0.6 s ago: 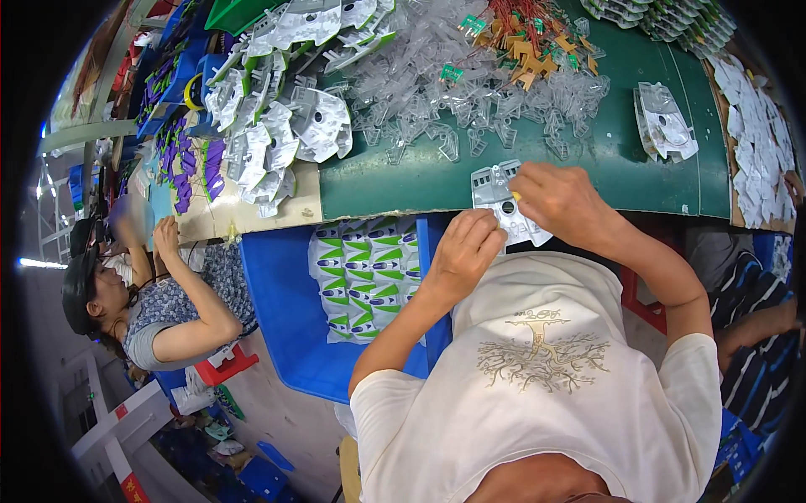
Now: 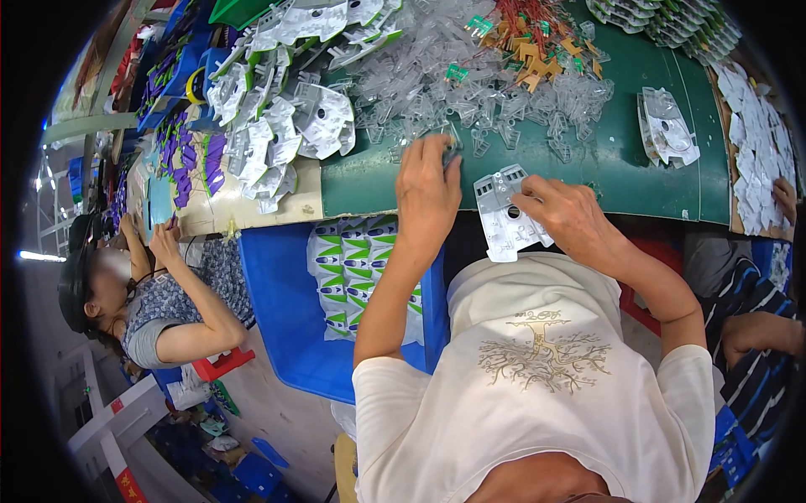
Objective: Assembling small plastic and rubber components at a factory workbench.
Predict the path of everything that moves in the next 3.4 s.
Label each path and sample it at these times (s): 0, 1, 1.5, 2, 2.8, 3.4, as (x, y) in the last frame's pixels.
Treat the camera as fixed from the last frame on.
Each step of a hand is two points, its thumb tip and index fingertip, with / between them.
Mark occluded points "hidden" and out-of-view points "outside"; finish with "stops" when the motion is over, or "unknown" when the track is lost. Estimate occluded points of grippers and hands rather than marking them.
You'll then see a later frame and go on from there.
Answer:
white plastic housing shell: (511, 213) (517, 212) (520, 215) (527, 213) (668, 125) (675, 126)
small clear plastic piece: (450, 146) (509, 182) hidden hidden hidden hidden
left hand: (456, 158)/(448, 145) (503, 208)/(505, 182) (504, 212)/(517, 167) (503, 208)/(516, 163) (517, 203)/(521, 182) (516, 198)/(523, 184)
right hand: (544, 216)/(523, 199) (543, 226)/(541, 202) (564, 232)/(552, 220) (576, 222)/(578, 205) (702, 157)/(708, 149) (565, 42)/(574, 44)

